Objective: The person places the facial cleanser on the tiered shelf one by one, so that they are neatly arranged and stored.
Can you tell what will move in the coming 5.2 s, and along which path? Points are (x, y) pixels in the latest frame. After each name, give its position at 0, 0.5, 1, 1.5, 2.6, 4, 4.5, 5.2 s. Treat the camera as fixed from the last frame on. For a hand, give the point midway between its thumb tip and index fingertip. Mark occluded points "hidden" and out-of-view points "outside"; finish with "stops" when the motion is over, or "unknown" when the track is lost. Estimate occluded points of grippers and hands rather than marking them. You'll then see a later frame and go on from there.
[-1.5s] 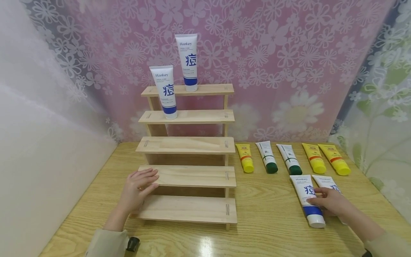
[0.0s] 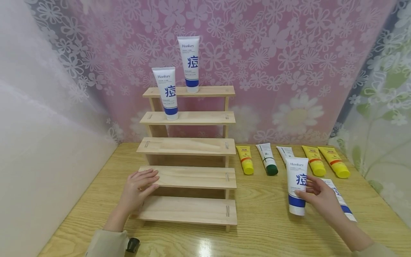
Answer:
white and blue cleanser tube: (297, 186) (282, 172) (270, 157) (256, 143) (234, 107) (216, 94) (215, 92) (213, 90)
right hand: (303, 180) (290, 169) (276, 156) (262, 143) (239, 108) (222, 95) (221, 93) (219, 92)

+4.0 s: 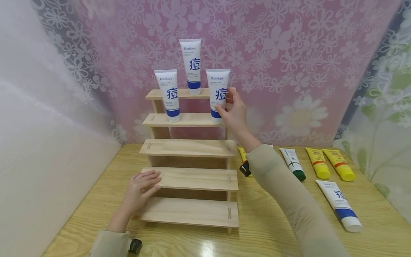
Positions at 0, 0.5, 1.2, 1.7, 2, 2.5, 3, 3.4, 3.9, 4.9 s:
right hand: (224, 97) (223, 95) (221, 94) (222, 95) (226, 101) (235, 120) (251, 142) (262, 153) (277, 164) (315, 181)

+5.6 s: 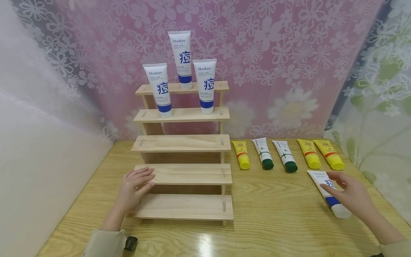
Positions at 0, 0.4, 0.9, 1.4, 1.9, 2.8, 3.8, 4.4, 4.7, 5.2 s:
white and blue cleanser tube: (328, 192) (328, 192) (328, 192) (328, 192) (328, 193) (327, 193) (321, 187) (306, 180) (296, 180) (279, 176)
right hand: (325, 180) (332, 182) (334, 185) (332, 186) (332, 186) (332, 187) (325, 181) (310, 176) (300, 174) (284, 168)

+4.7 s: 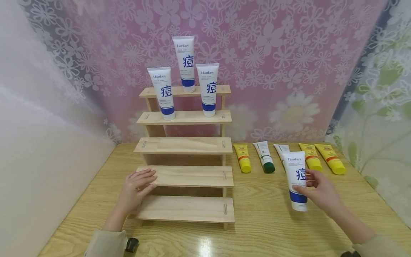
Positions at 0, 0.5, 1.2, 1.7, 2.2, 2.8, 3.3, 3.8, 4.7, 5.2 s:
white and blue cleanser tube: (296, 180) (280, 174) (247, 162) (224, 151) (198, 135) (173, 126) (166, 124) (163, 126) stops
right hand: (301, 177) (285, 171) (252, 161) (231, 152) (204, 136) (179, 127) (172, 124) (169, 125) (172, 130) (171, 130)

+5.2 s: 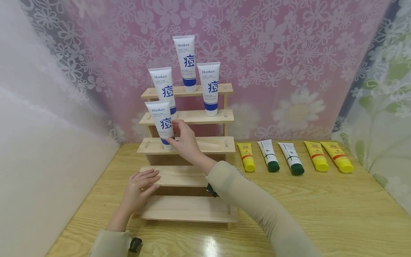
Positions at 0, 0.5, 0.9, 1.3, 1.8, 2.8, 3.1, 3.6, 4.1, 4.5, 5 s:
right hand: (173, 130) (186, 134) (206, 139) (228, 142) (251, 150) (255, 154) (254, 153) (252, 154) (251, 155) (249, 157) (252, 153)

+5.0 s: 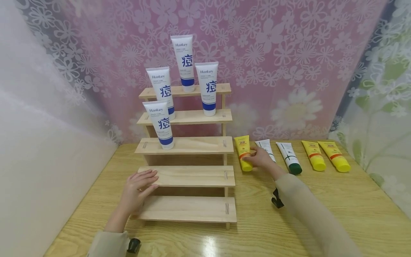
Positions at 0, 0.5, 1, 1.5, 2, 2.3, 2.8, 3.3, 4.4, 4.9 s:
yellow cleanser tube: (244, 153) (247, 146) (250, 140) (243, 133) (230, 124) (222, 120) (210, 120) (207, 123) stops
right hand: (250, 153) (254, 148) (257, 144) (251, 140) (237, 131) (229, 127) (217, 127) (213, 130) (214, 131) (220, 136)

